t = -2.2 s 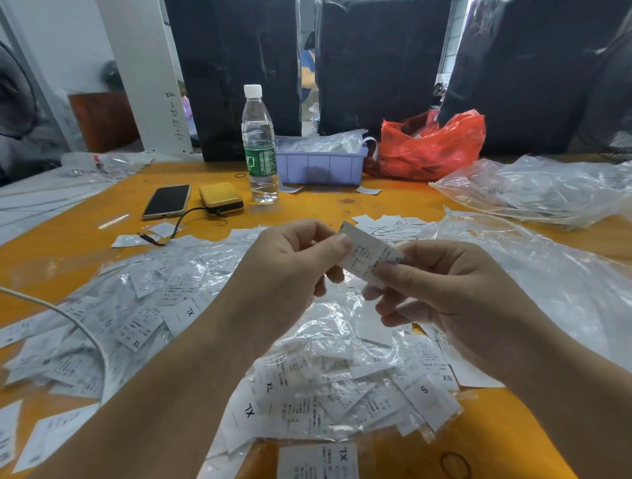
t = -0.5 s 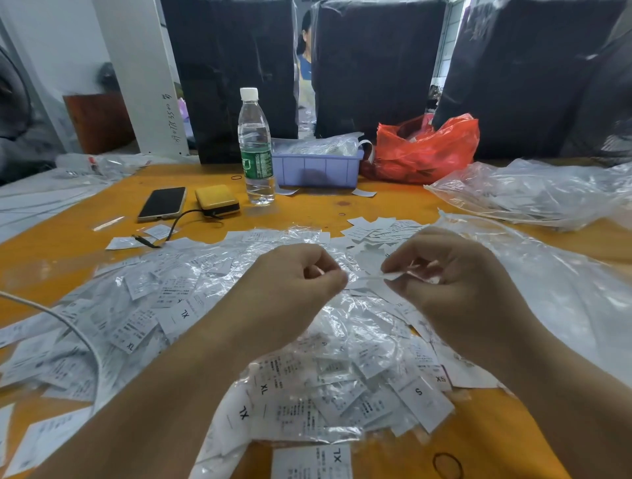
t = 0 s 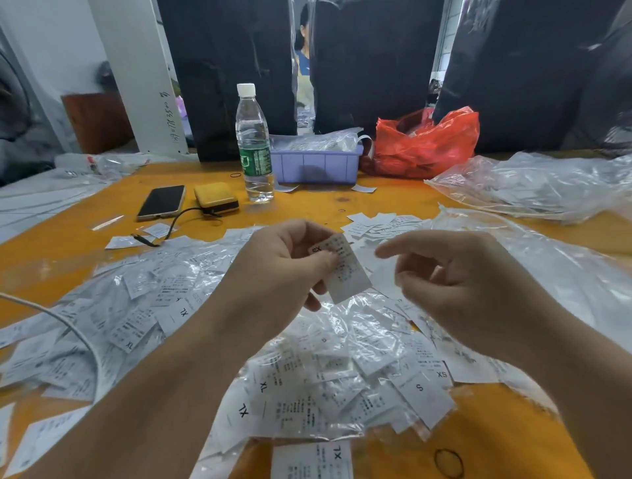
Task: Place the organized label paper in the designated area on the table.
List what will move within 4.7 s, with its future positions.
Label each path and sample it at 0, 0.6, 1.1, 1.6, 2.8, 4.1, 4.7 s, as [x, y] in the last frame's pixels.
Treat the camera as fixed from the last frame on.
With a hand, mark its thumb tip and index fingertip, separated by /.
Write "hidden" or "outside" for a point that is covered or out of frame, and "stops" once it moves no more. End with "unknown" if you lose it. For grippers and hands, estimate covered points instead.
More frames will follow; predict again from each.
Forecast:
white XS size label: [341, 268] [351, 279] [355, 285] [344, 274] [333, 276] [354, 273] [391, 256]
small clear plastic sleeve: hidden hidden hidden [380, 286] [371, 267] [364, 258] [342, 256]
left hand: [333, 256]/[343, 251] [345, 273]/[354, 262] [348, 278]/[360, 269] [339, 262]/[352, 233] [361, 255]/[348, 268] [366, 252]/[356, 257] [334, 234]/[336, 248]
right hand: [398, 274]/[369, 259] [484, 294]/[443, 284] [457, 302]/[454, 304] [380, 296]/[355, 260] [347, 296]/[355, 256] [363, 283]/[372, 290] [390, 269]/[415, 261]

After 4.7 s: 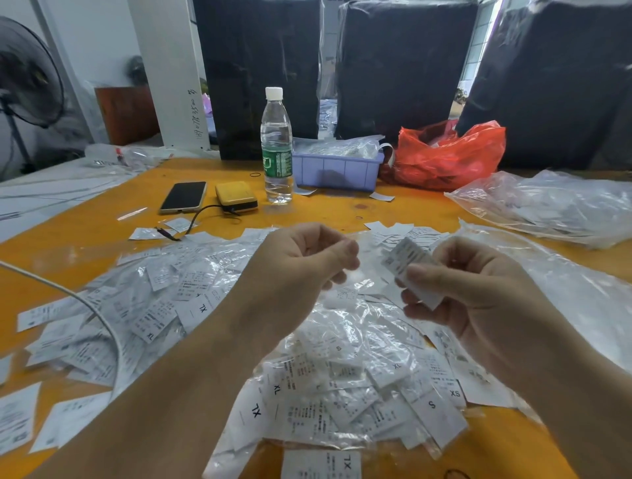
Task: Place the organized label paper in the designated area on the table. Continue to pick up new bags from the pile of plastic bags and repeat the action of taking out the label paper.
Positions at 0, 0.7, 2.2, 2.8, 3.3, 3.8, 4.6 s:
white XS size label: [415, 272] [412, 274] [405, 279] [398, 285] [400, 292] [393, 284] [359, 282]
small clear plastic sleeve: [363, 267] [362, 273] [359, 284] [361, 285] [363, 285] [378, 284] [365, 282]
left hand: [357, 244]/[358, 259] [372, 249]/[372, 272] [372, 240]/[373, 284] [379, 253]/[377, 271] [374, 256]/[373, 267] [380, 274]/[381, 273] [385, 285]/[380, 260]
right hand: [413, 285]/[438, 279] [395, 281]/[402, 260] [386, 287]/[393, 270] [385, 298]/[386, 268] [383, 300]/[386, 258] [394, 296]/[387, 255] [397, 295]/[388, 295]

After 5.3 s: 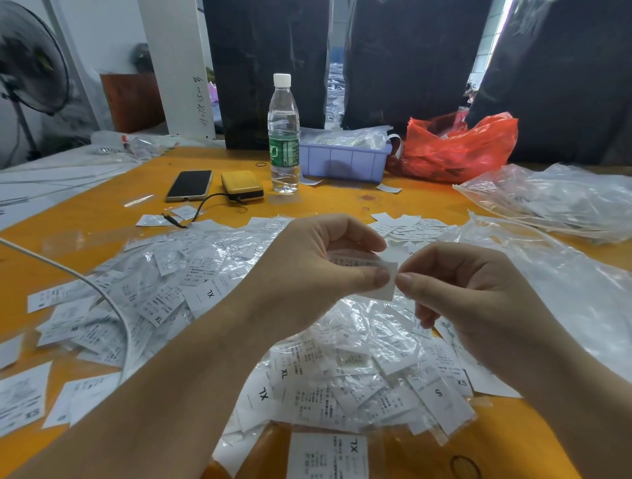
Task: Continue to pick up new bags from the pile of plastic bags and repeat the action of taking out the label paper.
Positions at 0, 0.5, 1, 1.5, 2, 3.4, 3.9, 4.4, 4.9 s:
white XS size label: hidden hidden hidden [383, 318] hidden [392, 247] [393, 280] [398, 320] [400, 328]
left hand: [393, 281]/[391, 251] [374, 282]/[389, 259] [317, 279]/[333, 247] [365, 294]/[384, 284] [388, 326]/[388, 298] [385, 254]/[382, 281] [420, 284]/[418, 283] [408, 309]/[415, 311] [409, 321]/[412, 328]
right hand: [396, 283]/[396, 290] [392, 283]/[398, 287] [410, 309]/[393, 277] [390, 303]/[391, 324] [381, 320]/[371, 321] [428, 244]/[404, 246] [403, 275]/[402, 254] [455, 291]/[405, 263] [514, 314]/[490, 309]

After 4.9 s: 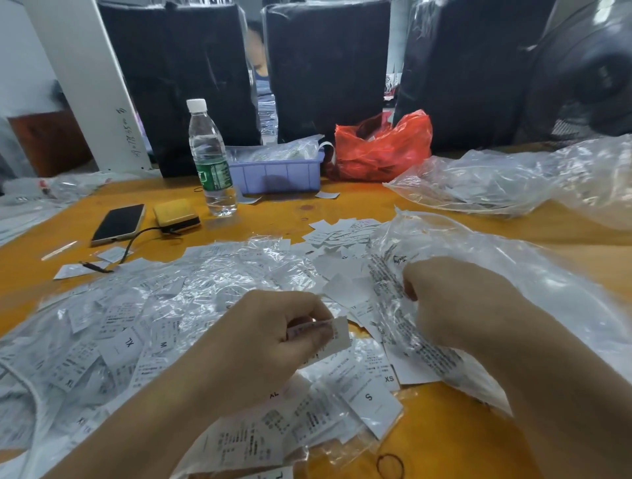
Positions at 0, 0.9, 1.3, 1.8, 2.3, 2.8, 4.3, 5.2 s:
white XS size label: [322, 339] [310, 326] [296, 323] [293, 326] [290, 314] [287, 303] [270, 278] [271, 308]
small clear plastic sleeve: hidden [337, 312] [325, 300] [323, 293] [316, 291] [328, 277] [314, 273] [322, 279]
left hand: [330, 330]/[333, 336] [317, 305]/[326, 301] [311, 295]/[309, 307] [315, 295]/[301, 308] [311, 307]/[303, 314] [301, 290]/[301, 256] [282, 275]/[290, 255] [313, 313]/[310, 323]
right hand: [429, 301]/[411, 300] [321, 287]/[314, 272] [310, 313]/[301, 275] [346, 283]/[327, 280] [305, 319]/[293, 273] [334, 278]/[338, 284] [323, 269]/[328, 282] [330, 244]/[335, 238]

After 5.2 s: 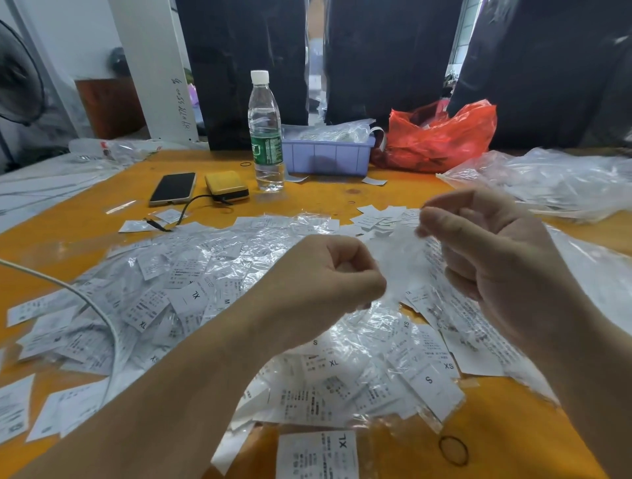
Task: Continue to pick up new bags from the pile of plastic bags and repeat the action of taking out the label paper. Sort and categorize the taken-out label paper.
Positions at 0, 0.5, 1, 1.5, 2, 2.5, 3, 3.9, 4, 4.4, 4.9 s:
white XS size label: [343, 278] [345, 296] [342, 248] [343, 227] [354, 236] [365, 236] [344, 222] [364, 234] [367, 236] [360, 232] [370, 228]
small clear plastic sleeve: [403, 255] [399, 286] [387, 262] [387, 263] [386, 274] [382, 276] [384, 270] [378, 282] [377, 282] [385, 273] [392, 267]
left hand: [388, 287]/[383, 297] [371, 280]/[366, 294] [343, 240]/[366, 237] [359, 244]/[350, 197] [375, 258]/[366, 245] [379, 254]/[371, 246] [359, 237]/[355, 228] [377, 255]/[370, 243] [381, 258]/[372, 249] [378, 250]/[383, 249] [367, 229]/[368, 244]
right hand: [423, 218]/[418, 214] [381, 323]/[375, 303] [393, 276]/[394, 278] [392, 274]/[403, 278] [375, 289]/[378, 291] [378, 273]/[374, 293] [378, 265]/[386, 287] [372, 284]/[373, 290] [372, 279]/[372, 289] [382, 267]/[375, 270] [384, 256]/[387, 278]

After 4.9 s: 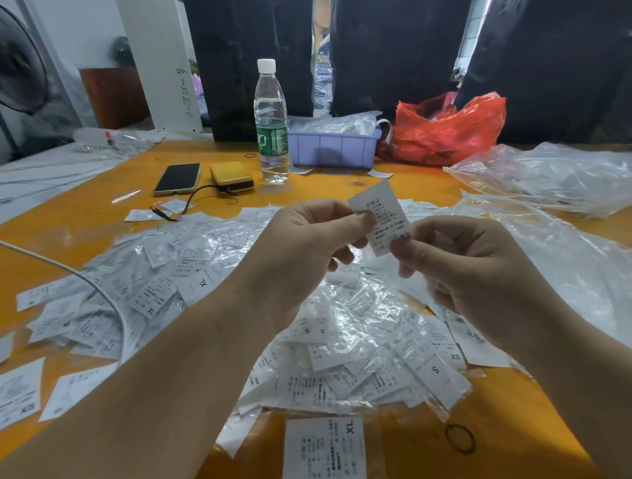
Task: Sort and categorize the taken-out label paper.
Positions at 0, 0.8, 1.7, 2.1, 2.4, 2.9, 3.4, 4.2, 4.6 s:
white XS size label: [380, 217] [387, 229] [391, 239] [388, 234] [384, 250] [389, 278] [345, 273] hidden hidden
small clear plastic sleeve: [402, 257] [395, 245] [392, 246] [390, 241] [385, 252] [389, 272] [345, 271] hidden hidden
left hand: [378, 217]/[378, 232] [387, 228]/[394, 199] [389, 226]/[388, 219] [396, 242]/[391, 209] [384, 242]/[381, 223] [381, 245]/[392, 249] [311, 263]/[331, 250] [347, 261]/[361, 269] [351, 263]/[364, 270]
right hand: [394, 245]/[396, 268] [397, 241]/[390, 259] [398, 240]/[386, 254] [397, 235]/[372, 251] [387, 253]/[369, 258] [391, 263]/[384, 266] [394, 278]/[384, 266] [406, 281]/[395, 243] [405, 276]/[389, 254]

